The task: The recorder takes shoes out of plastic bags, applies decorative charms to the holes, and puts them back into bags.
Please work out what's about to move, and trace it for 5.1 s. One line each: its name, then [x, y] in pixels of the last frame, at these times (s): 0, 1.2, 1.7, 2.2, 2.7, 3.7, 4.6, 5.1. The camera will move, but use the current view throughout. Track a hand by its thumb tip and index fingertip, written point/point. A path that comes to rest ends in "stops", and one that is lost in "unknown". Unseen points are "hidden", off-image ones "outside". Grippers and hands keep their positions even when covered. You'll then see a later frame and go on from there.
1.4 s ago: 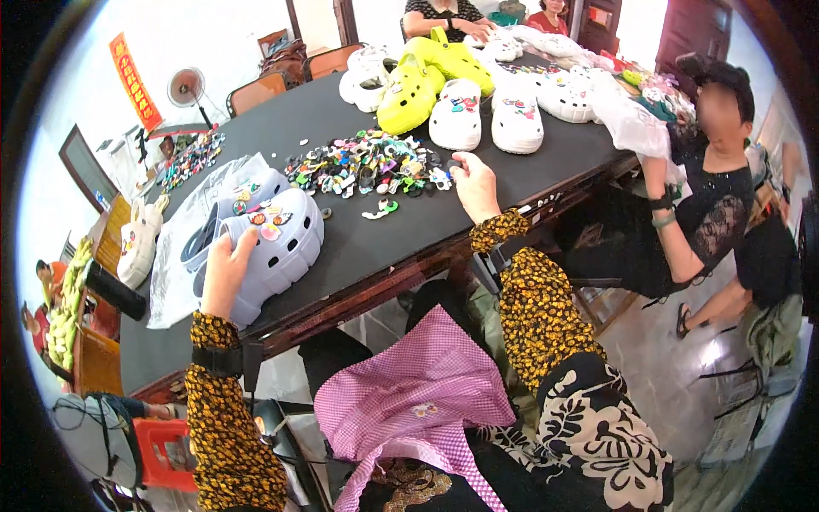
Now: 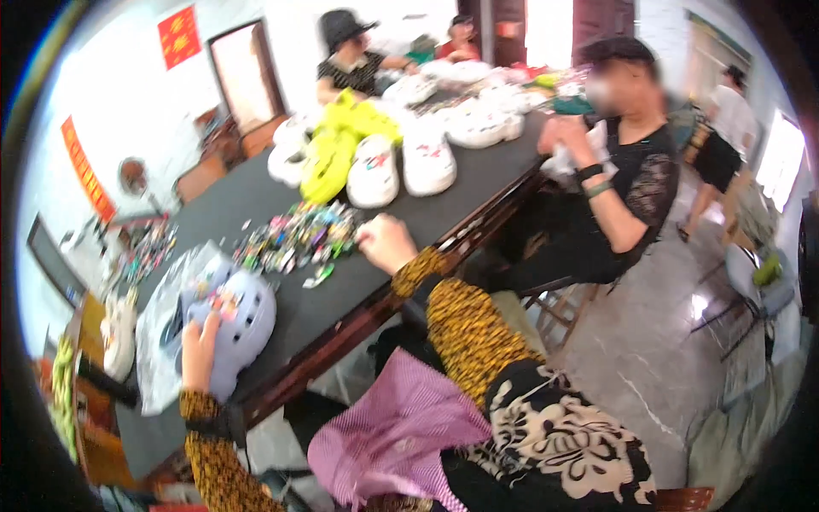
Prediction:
small pink and orange charm: hidden hidden hidden hidden hidden [331, 247] [307, 246] [244, 317]
left hand: [211, 317]/[209, 335] [219, 311]/[224, 317] [219, 310]/[224, 317] [218, 310]/[223, 319] [222, 309]/[227, 313] [220, 312]/[225, 315] [230, 320]/[235, 323] [232, 331]/[234, 332]
right hand: [362, 240]/[363, 240] [387, 220]/[386, 215] [363, 245]/[362, 236] [376, 228]/[368, 221] [354, 230]/[345, 231] [346, 248]/[330, 243] [308, 254]/[302, 247] [244, 323]/[244, 313]

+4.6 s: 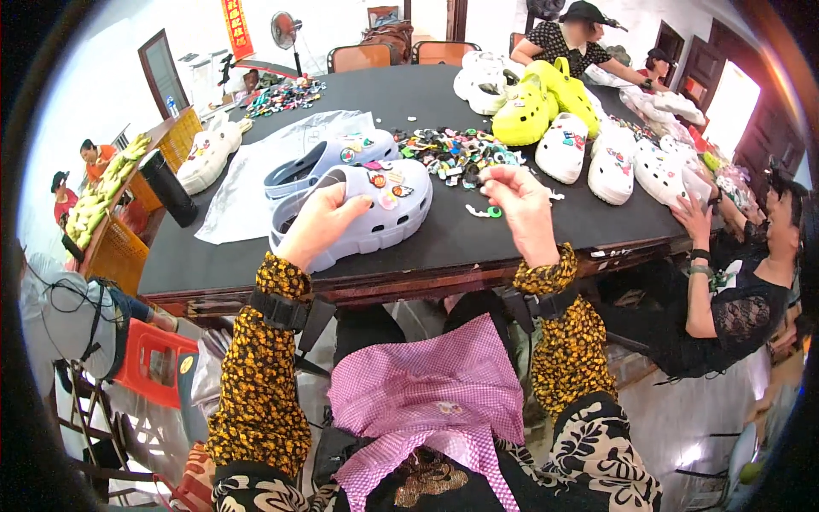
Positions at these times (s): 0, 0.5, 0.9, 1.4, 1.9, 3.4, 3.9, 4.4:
lavender clog with leaf and flamingo charms: [333, 156] [333, 156] [333, 156] [333, 156] [333, 156] [333, 156] [333, 156] [356, 150]
small pink and orange charm: [485, 175] [382, 205] [385, 205] [382, 209] [383, 208] [373, 201] [373, 199] [357, 195]
left hand: [365, 199]/[365, 205] [362, 211]/[359, 214] [364, 213]/[361, 214] [366, 216]/[354, 215] [369, 217]/[355, 218] [357, 213]/[343, 214] [326, 176]/[320, 180] [355, 152]/[337, 163]
right hand: [489, 184]/[485, 174] [386, 211]/[392, 201] [390, 212]/[390, 204] [389, 216]/[390, 208] [388, 217]/[388, 211] [385, 234]/[376, 205] [455, 229]/[445, 211] [491, 231]/[484, 215]

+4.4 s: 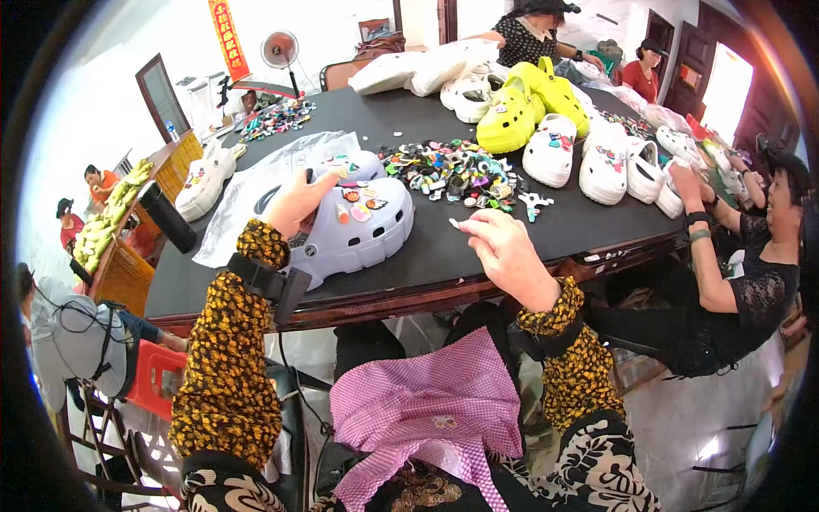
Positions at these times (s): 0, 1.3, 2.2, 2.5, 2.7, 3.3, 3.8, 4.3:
lavender clog with food and basketball charms: [348, 230] [371, 279] [375, 276] stops
lavender clog with leaf and flamingo charms: [339, 170] [394, 213] [398, 210] [396, 211] [398, 210] [394, 208] stops
small pink and orange charm: [343, 215] [351, 284] [355, 276] stops
pink and yellow charm: hidden hidden [493, 172] [491, 177] [478, 179] [427, 209] stops
left hand: [336, 173]/[323, 185] [373, 220]/[362, 228] stops
right hand: [474, 243]/[466, 228] [508, 181]/[501, 177] [496, 175]/[491, 170] [495, 175]/[490, 168] [485, 179]/[477, 173] [436, 210]/[433, 205] [434, 222]/[427, 213] [433, 218]/[430, 212]

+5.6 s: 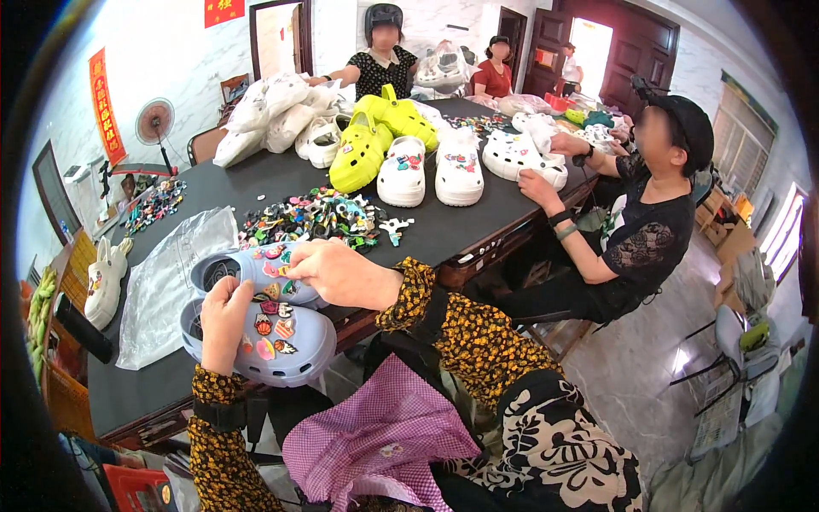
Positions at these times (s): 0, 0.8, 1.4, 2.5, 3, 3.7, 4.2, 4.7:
small pink and orange charm: [247, 344] [255, 341] [260, 337] stops
left hand: [245, 285]/[240, 298] [251, 284]/[247, 287] [256, 281]/[251, 286] stops
right hand: [304, 281]/[292, 279] [316, 280]/[288, 280] [323, 278]/[304, 282] [300, 296]/[285, 289] [306, 283]/[292, 279] [305, 262]/[298, 256] [303, 270]/[294, 267] [303, 259]/[295, 255]

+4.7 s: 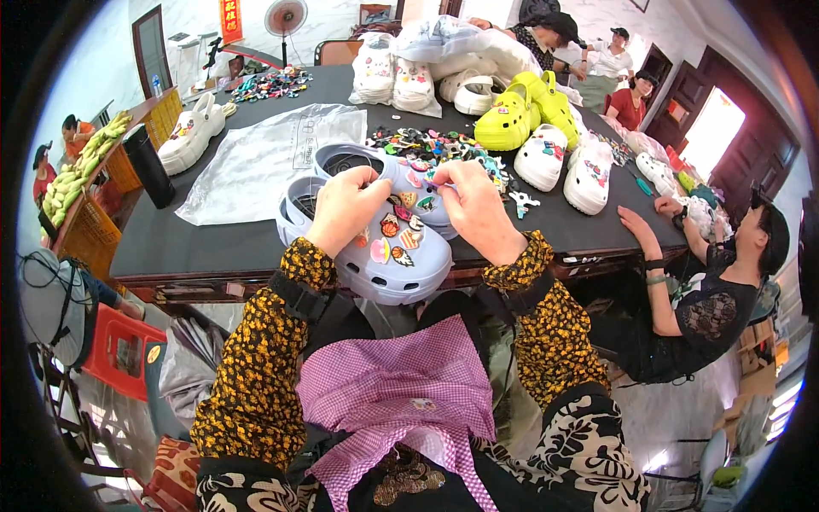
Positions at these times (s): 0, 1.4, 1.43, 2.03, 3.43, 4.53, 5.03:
lavender clog with food and basketball charms: [371, 247] [373, 244] [372, 245] [371, 242] [366, 254] [378, 233] [401, 212]
lavender clog with leaf and flamingo charms: [394, 179] [396, 179] [396, 180] [395, 175] [394, 190] [416, 172] [445, 165]
small pink and orange charm: [362, 238] [362, 236] [361, 236] [361, 233] [359, 266] [360, 218] [417, 203]
pink and yellow charm: [431, 177] [427, 194] [426, 195] hidden [431, 204] [441, 175] [473, 165]
left hand: [385, 184]/[377, 188] [383, 183]/[378, 186] [383, 183]/[378, 187] [381, 179]/[380, 181] [378, 208]/[368, 204] [386, 167]/[381, 175] [375, 151]/[372, 150]
right hand: [445, 188]/[440, 180] [447, 214]/[435, 210] [447, 215]/[434, 210] [441, 211]/[427, 208] [501, 236]/[494, 235] [498, 224]/[494, 217] [517, 223]/[517, 217]

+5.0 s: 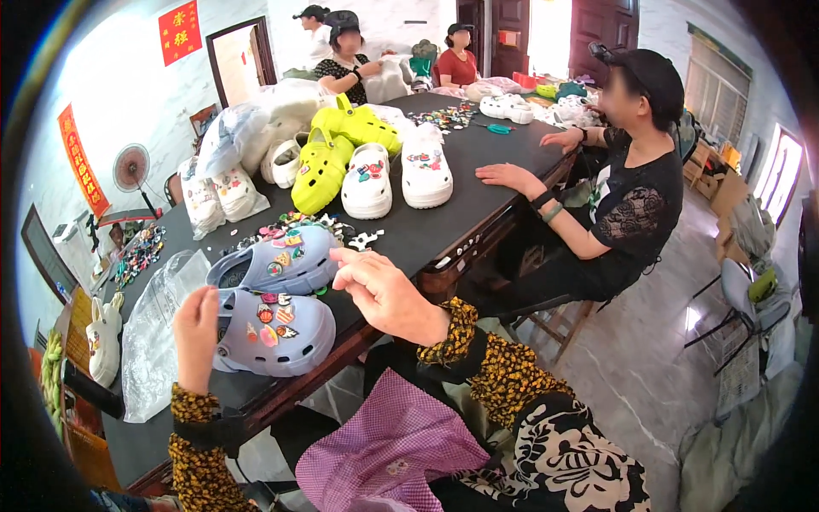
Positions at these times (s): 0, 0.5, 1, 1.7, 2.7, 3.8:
translucent plastic bag: [164, 330] [164, 330] [167, 331] [142, 346] [278, 312] [286, 356]
left hand: [212, 296]/[213, 293] [203, 385]/[180, 361] [181, 367]/[181, 368] [94, 363]/[90, 344] [229, 464]/[193, 417] [291, 411]/[250, 349]
right hand: [351, 286]/[343, 283] [374, 282]/[367, 282] [371, 286]/[362, 286] [348, 287]/[335, 277] [310, 311]/[303, 294] [323, 430]/[305, 417]

